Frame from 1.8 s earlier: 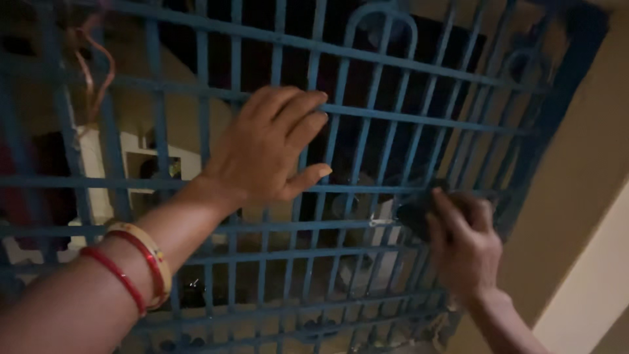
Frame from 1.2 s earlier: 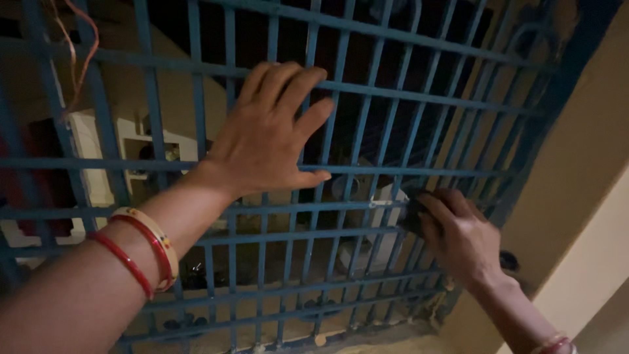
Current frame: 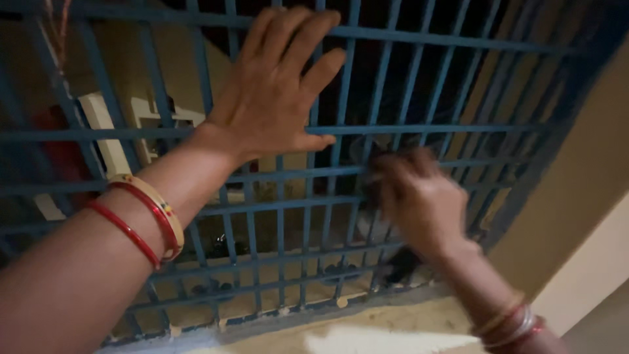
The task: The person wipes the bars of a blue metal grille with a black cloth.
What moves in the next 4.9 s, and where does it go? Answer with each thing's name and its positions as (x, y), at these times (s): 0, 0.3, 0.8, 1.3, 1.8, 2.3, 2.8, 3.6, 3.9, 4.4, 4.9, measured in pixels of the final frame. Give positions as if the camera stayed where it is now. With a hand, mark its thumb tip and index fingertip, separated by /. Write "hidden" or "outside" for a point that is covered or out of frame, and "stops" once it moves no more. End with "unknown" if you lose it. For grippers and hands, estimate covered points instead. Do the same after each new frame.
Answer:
black cloth: (374, 182) (388, 175) (434, 176) (396, 171) (410, 166) (394, 156) (365, 174) (355, 182) (409, 158) (389, 164) (391, 173)
left hand: (331, 131)/(333, 51) (331, 130)/(336, 56) (336, 134)/(335, 58) (334, 137)/(336, 58) (338, 132)/(336, 62) (338, 135)/(340, 55) (339, 132)/(342, 51) (340, 136)/(341, 51) stops
right hand: (385, 176)/(378, 164) (392, 166)/(391, 156) (443, 168)/(443, 156) (396, 167)/(396, 158) (414, 164)/(412, 156) (394, 164)/(398, 159) (366, 168)/(371, 160) (375, 167)/(375, 158) (409, 157)/(409, 149) (384, 164)/(389, 157) (398, 164)/(403, 154)

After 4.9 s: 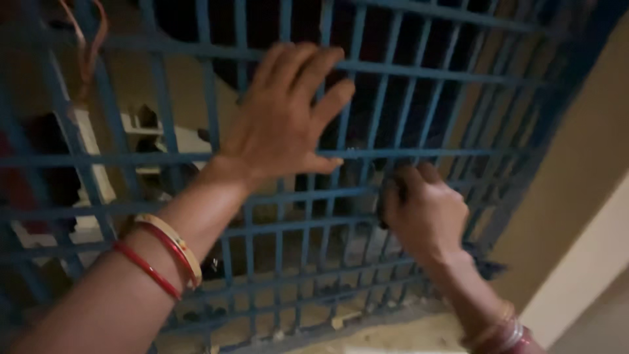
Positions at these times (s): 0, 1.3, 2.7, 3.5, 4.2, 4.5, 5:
black cloth: (387, 197) (355, 224) (402, 178) (390, 185) (396, 230) (433, 226) (392, 206)
left hand: (340, 165)/(348, 89) (334, 168)/(337, 90) (343, 164)/(338, 91) (344, 158)/(341, 94) (342, 158)/(340, 90) (346, 159)/(340, 96) (346, 158)/(337, 98)
right hand: (394, 188)/(398, 178) (354, 218)/(357, 205) (392, 191)/(391, 182) (391, 188)/(397, 190) (395, 207)/(396, 198) (430, 192)/(432, 178) (383, 189)/(397, 178)

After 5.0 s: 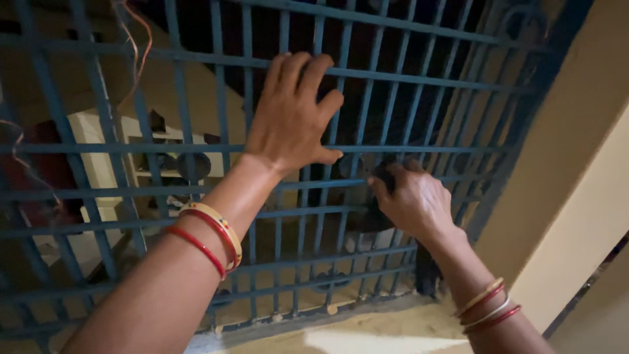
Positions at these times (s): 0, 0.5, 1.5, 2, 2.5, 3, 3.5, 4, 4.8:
black cloth: (380, 197) (349, 177) (367, 217) (370, 193) (397, 225) (340, 180) (304, 188) (259, 184) (413, 184)
left hand: (339, 152)/(329, 99) (350, 130)/(332, 89) (312, 126)/(317, 102) (315, 127)/(317, 112) (328, 125)/(324, 107) (314, 137)/(317, 99) (307, 107)/(304, 80) (308, 114)/(302, 84) (308, 117)/(300, 86)
right hand: (372, 181)/(386, 172) (350, 166)/(363, 156) (379, 184)/(380, 180) (363, 177)/(363, 164) (360, 194)/(361, 169) (332, 185)/(346, 152) (298, 198)/(303, 170) (269, 215)/(256, 193) (408, 175)/(422, 160)

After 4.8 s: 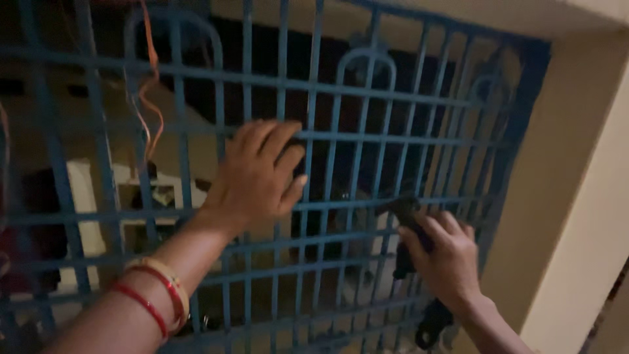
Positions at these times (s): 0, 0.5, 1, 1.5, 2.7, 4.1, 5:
black cloth: (408, 236) (338, 207) (446, 218) (420, 193) (476, 236) (471, 255) (476, 274)
left hand: (305, 178)/(297, 151) (303, 178)/(295, 156) (303, 183)/(293, 159) (373, 206)/(365, 153) (366, 209)/(361, 166) stops
right hand: (403, 227)/(415, 213) (330, 215)/(326, 194) (461, 203)/(465, 196) (411, 205)/(434, 191) (481, 223)/(485, 217) (472, 230)/(479, 229) (479, 227)/(487, 222)

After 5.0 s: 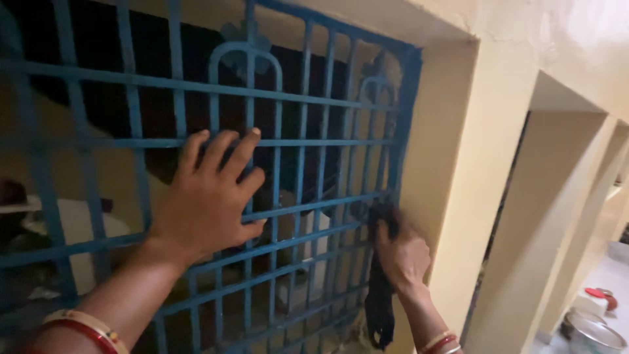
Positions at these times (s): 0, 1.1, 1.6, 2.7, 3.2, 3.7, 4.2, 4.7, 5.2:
black cloth: (380, 265) (316, 294) (366, 274) (341, 289) (345, 261) (320, 277) (372, 261) (317, 309) (356, 289)
left hand: (262, 219)/(253, 173) (260, 219)/(251, 175) (262, 218)/(251, 177) (268, 219)/(248, 180) (271, 217)/(248, 182) (269, 218)/(247, 180) (268, 220)/(247, 185) (267, 214)/(246, 177) (271, 216)/(251, 179)
right hand: (379, 220)/(387, 215) (325, 247)/(329, 232) (369, 225)/(371, 217) (340, 256)/(347, 256) (344, 253)/(346, 244) (325, 242)/(339, 249) (374, 232)/(384, 232) (314, 261)/(325, 264) (360, 256)/(367, 245)

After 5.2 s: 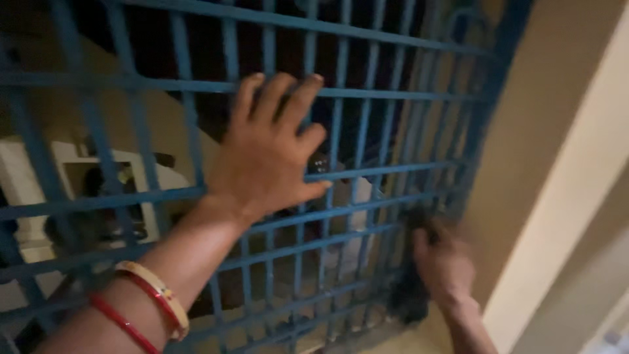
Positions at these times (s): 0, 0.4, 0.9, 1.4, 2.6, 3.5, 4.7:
black cloth: (411, 265) (354, 277) (348, 229) (353, 264) (338, 238) (269, 300) (312, 287)
left hand: (327, 179)/(307, 136) (324, 175)/(305, 133) (324, 175)/(309, 137) (324, 180)/(306, 140) (325, 182)/(303, 132) (262, 190)/(239, 115) (258, 169)/(236, 118)
right hand: (418, 231)/(427, 220) (366, 242)/(371, 227) (349, 216)/(371, 206) (351, 236)/(362, 229) (329, 247)/(339, 216) (266, 286)/(256, 267) (287, 252)/(263, 249)

